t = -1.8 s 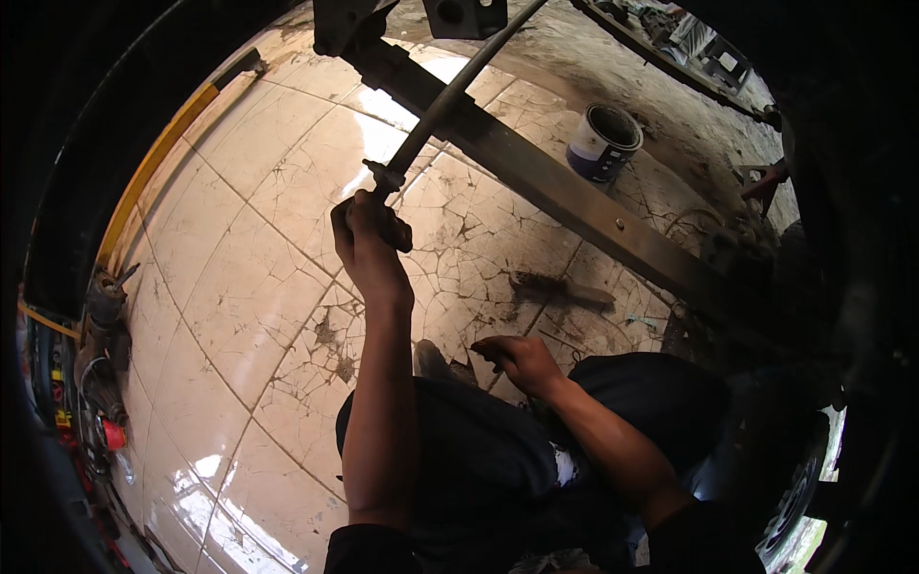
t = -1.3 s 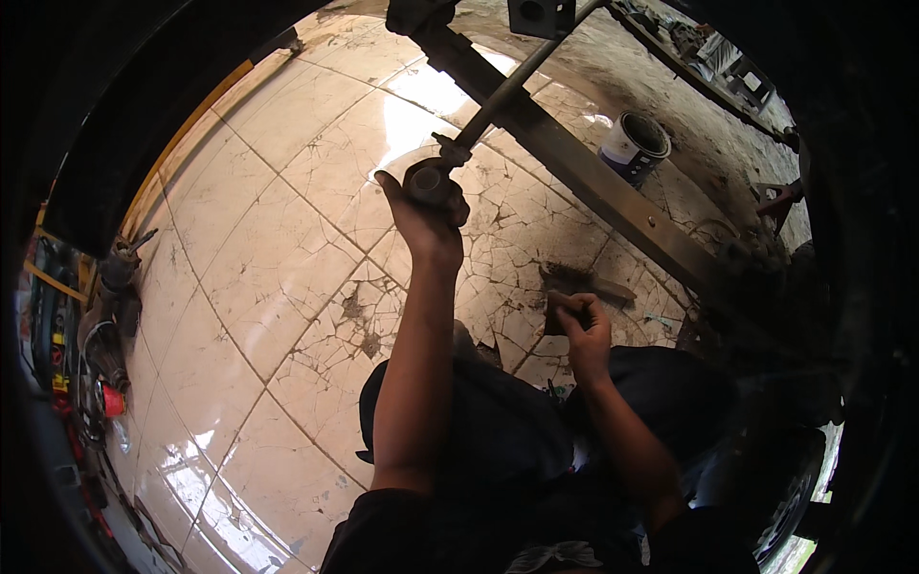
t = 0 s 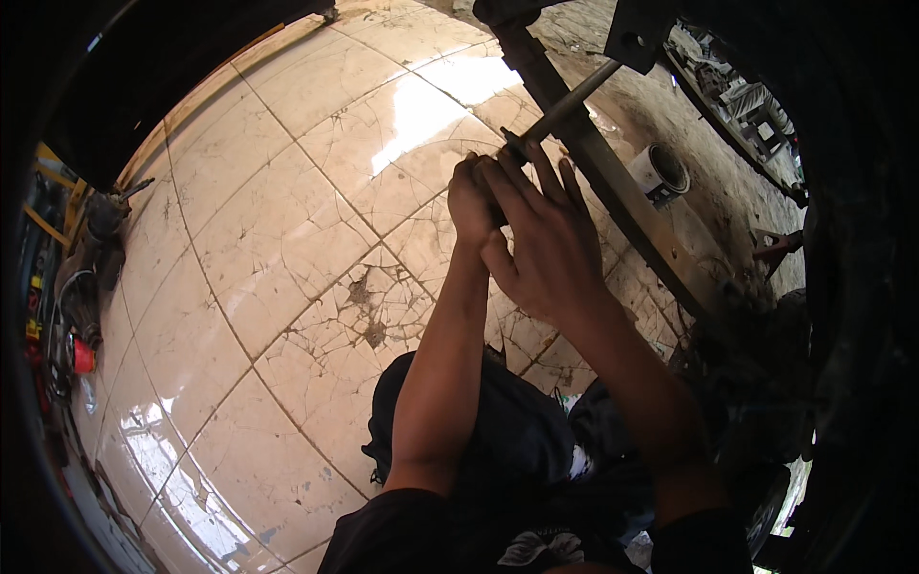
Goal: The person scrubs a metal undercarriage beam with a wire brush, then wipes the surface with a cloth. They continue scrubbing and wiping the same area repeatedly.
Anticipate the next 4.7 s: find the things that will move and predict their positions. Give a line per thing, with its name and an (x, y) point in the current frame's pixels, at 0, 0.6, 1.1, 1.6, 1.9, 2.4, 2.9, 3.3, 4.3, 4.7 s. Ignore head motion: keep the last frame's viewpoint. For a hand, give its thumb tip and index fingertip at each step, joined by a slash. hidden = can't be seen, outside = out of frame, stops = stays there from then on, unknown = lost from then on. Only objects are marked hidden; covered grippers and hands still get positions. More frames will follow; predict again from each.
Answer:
left hand: (470, 158)/(500, 158) (489, 160)/(501, 158) (474, 158)/(499, 167) (503, 169)/(493, 165) (500, 170)/(486, 159) (486, 166)/(496, 162) (482, 161)/(493, 160) stops
right hand: (492, 234)/(503, 164) (501, 224)/(504, 161) (495, 221)/(497, 159) (499, 218)/(496, 164) (491, 190)/(482, 153) (507, 208)/(495, 169) (500, 201)/(498, 166) (504, 185)/(494, 157) (497, 195)/(504, 153) (500, 201)/(505, 157)

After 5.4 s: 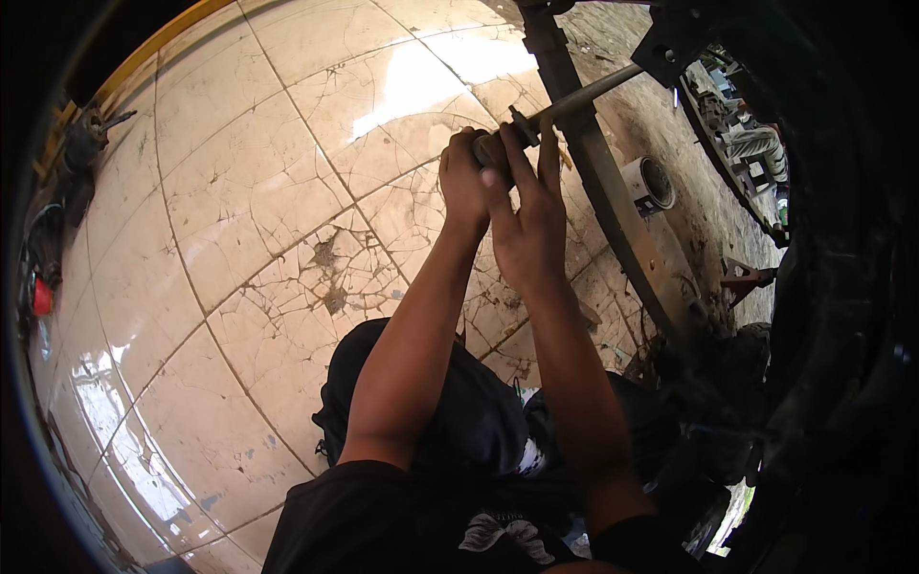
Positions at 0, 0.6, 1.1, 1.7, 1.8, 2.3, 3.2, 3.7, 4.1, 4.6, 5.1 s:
small folded piece of brown sandpaper: hidden (576, 297) (523, 283) (542, 305) (541, 304) (543, 298) (562, 296) (601, 288) (516, 148) (500, 140) (504, 139)
left hand: (489, 146)/(483, 141) (433, 123)/(472, 130) (536, 286)/(520, 279) (554, 287)/(549, 272) (556, 288)/(552, 272) (549, 292)/(550, 275) (564, 304)/(578, 292) (509, 191)/(488, 171) (524, 173)/(491, 129) (519, 170)/(495, 136) (521, 169)/(496, 141)
right hand: (495, 171)/(508, 134) (563, 300)/(581, 276) (521, 305)/(518, 287) (551, 295)/(547, 280) (548, 296)/(543, 281) (551, 297)/(551, 283) (572, 301)/(568, 283) (600, 282)/(603, 263) (520, 158)/(520, 142) (497, 147)/(501, 136) (499, 142)/(505, 136)

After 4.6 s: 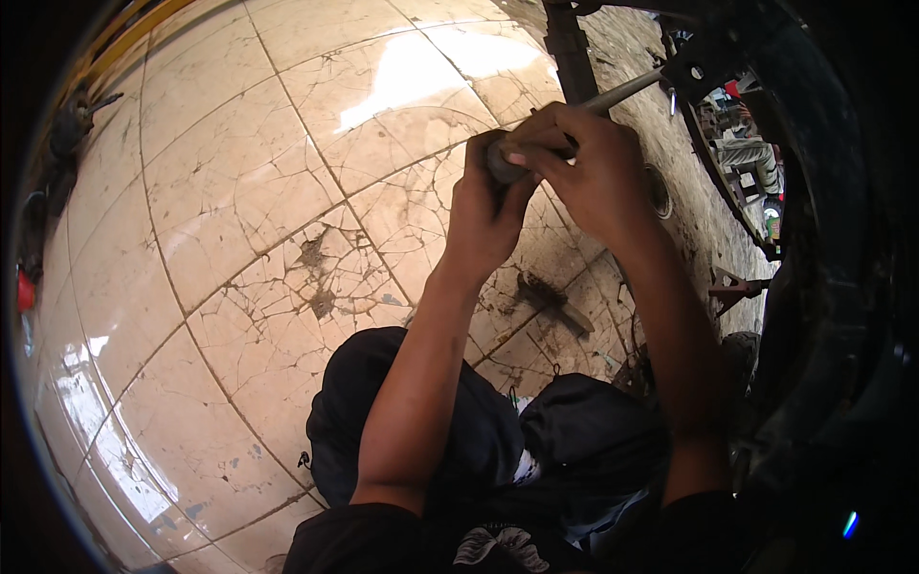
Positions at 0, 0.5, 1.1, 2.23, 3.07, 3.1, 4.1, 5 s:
right hand: (516, 150)/(521, 139) (518, 146)/(524, 138) (536, 152)/(537, 143) (521, 146)/(520, 136) (521, 153)/(522, 143) (519, 150)/(520, 142) (516, 142)/(521, 133) (510, 146)/(517, 129)

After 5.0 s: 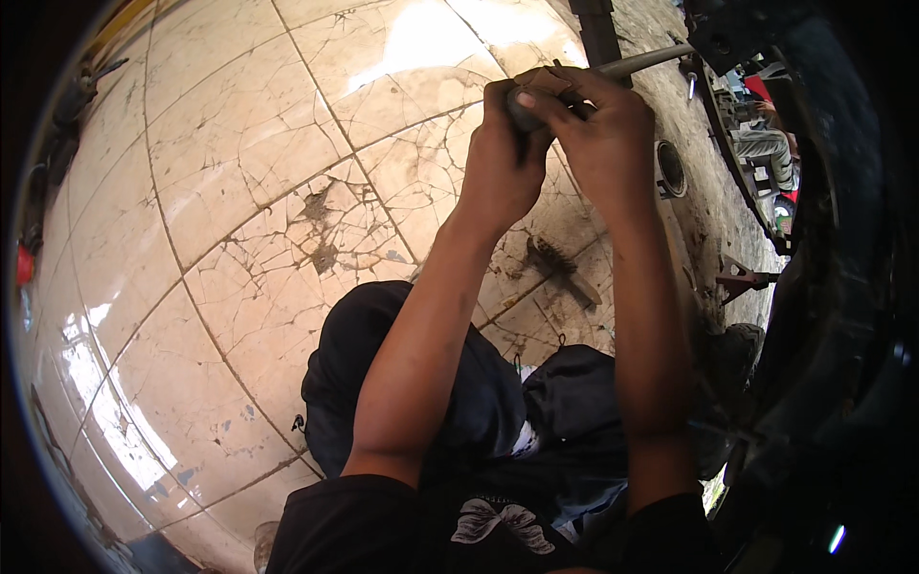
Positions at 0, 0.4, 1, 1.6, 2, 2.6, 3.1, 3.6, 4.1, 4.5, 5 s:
small folded piece of brown sandpaper: (543, 88) (550, 94) (544, 79) (551, 97) (547, 91) (544, 86) (547, 95) (556, 84) (546, 70) (532, 74) (486, 72)
left hand: (547, 127)/(517, 88) (549, 129)/(520, 94) (552, 128)/(522, 93) (549, 129)/(526, 92) (552, 131)/(519, 96) (548, 130)/(521, 98) (550, 128)/(522, 96) (549, 124)/(522, 92) (546, 129)/(519, 97) (533, 140)/(514, 92) (521, 133)/(497, 82)
right hand: (527, 95)/(535, 80) (533, 104)/(536, 92) (526, 92)/(528, 79) (541, 105)/(543, 95) (528, 99)/(532, 88) (529, 103)/(532, 91) (530, 108)/(533, 93) (531, 90)/(536, 75) (523, 91)/(532, 77) (512, 89)/(520, 77) (497, 89)/(517, 90)

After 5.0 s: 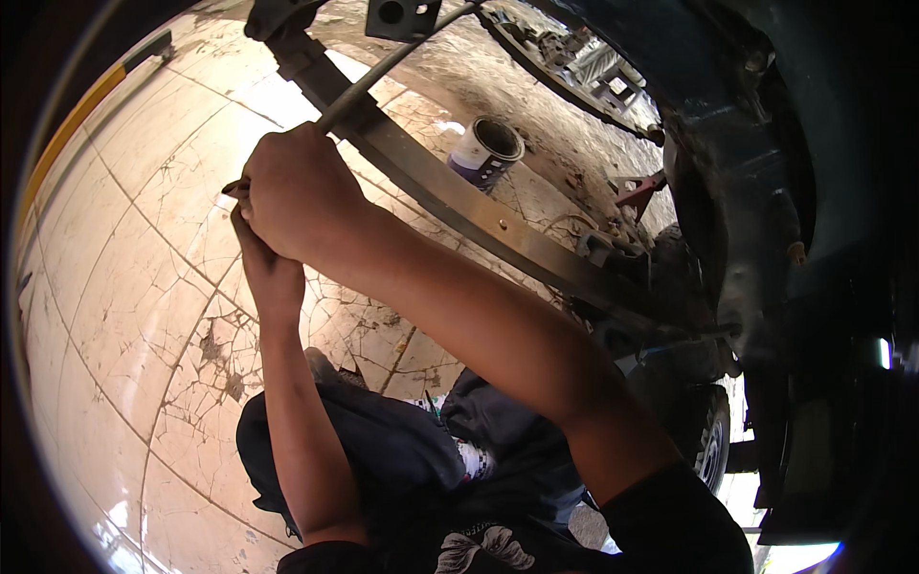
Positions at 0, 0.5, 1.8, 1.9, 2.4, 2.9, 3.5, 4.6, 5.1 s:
small folded piece of brown sandpaper: (235, 188) (233, 190) (250, 168) (254, 175) (260, 179) (257, 168) (245, 171) (265, 165) (273, 172)
left hand: (293, 214)/(260, 182) (294, 214)/(255, 184) (299, 208)/(273, 183) (297, 214)/(271, 185) (296, 207)/(277, 187) (298, 212)/(271, 187) (294, 210)/(264, 187) (267, 233)/(279, 195) (266, 231)/(277, 191)

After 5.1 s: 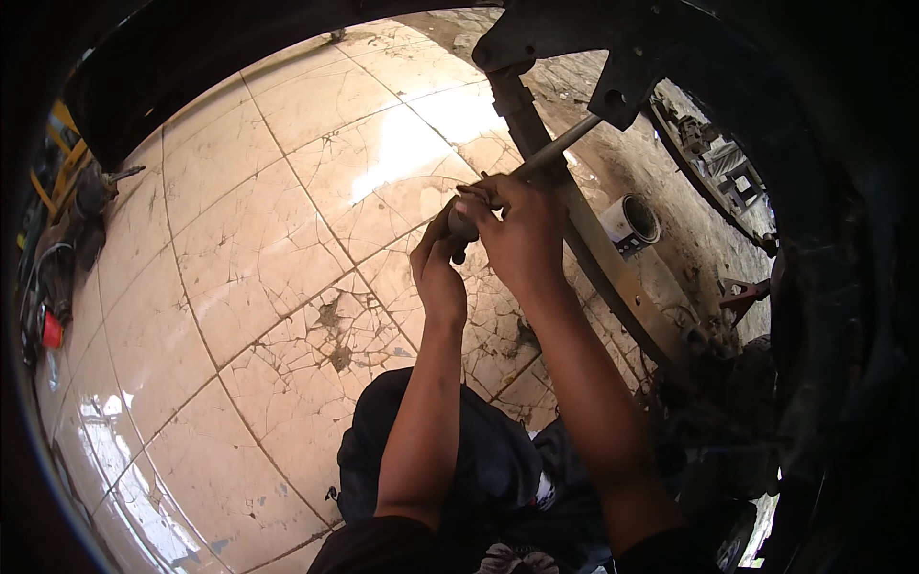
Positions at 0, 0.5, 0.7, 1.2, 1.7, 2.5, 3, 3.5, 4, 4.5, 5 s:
small folded piece of brown sandpaper: (475, 194) (476, 204) (468, 185) (468, 192) (472, 202) (467, 209) (461, 187) (454, 197) (438, 190) (467, 174) (484, 189)
left hand: (447, 240)/(461, 208) (450, 237)/(465, 211) (449, 234)/(470, 218) (440, 227)/(465, 216) (446, 228)/(457, 208) (440, 227)/(454, 208) (435, 228)/(452, 209) (426, 225)/(445, 207) (422, 222)/(438, 210) (430, 217)/(449, 199) (452, 222)/(460, 207)
right hand: (463, 205)/(476, 198) (470, 210)/(482, 199) (461, 198)/(472, 191) (461, 200)/(472, 195) (465, 206)/(474, 201) (459, 210)/(468, 208) (459, 196)/(467, 194) (451, 203)/(463, 202) (450, 202)/(453, 208) (456, 186)/(469, 189) (471, 197)/(478, 199)

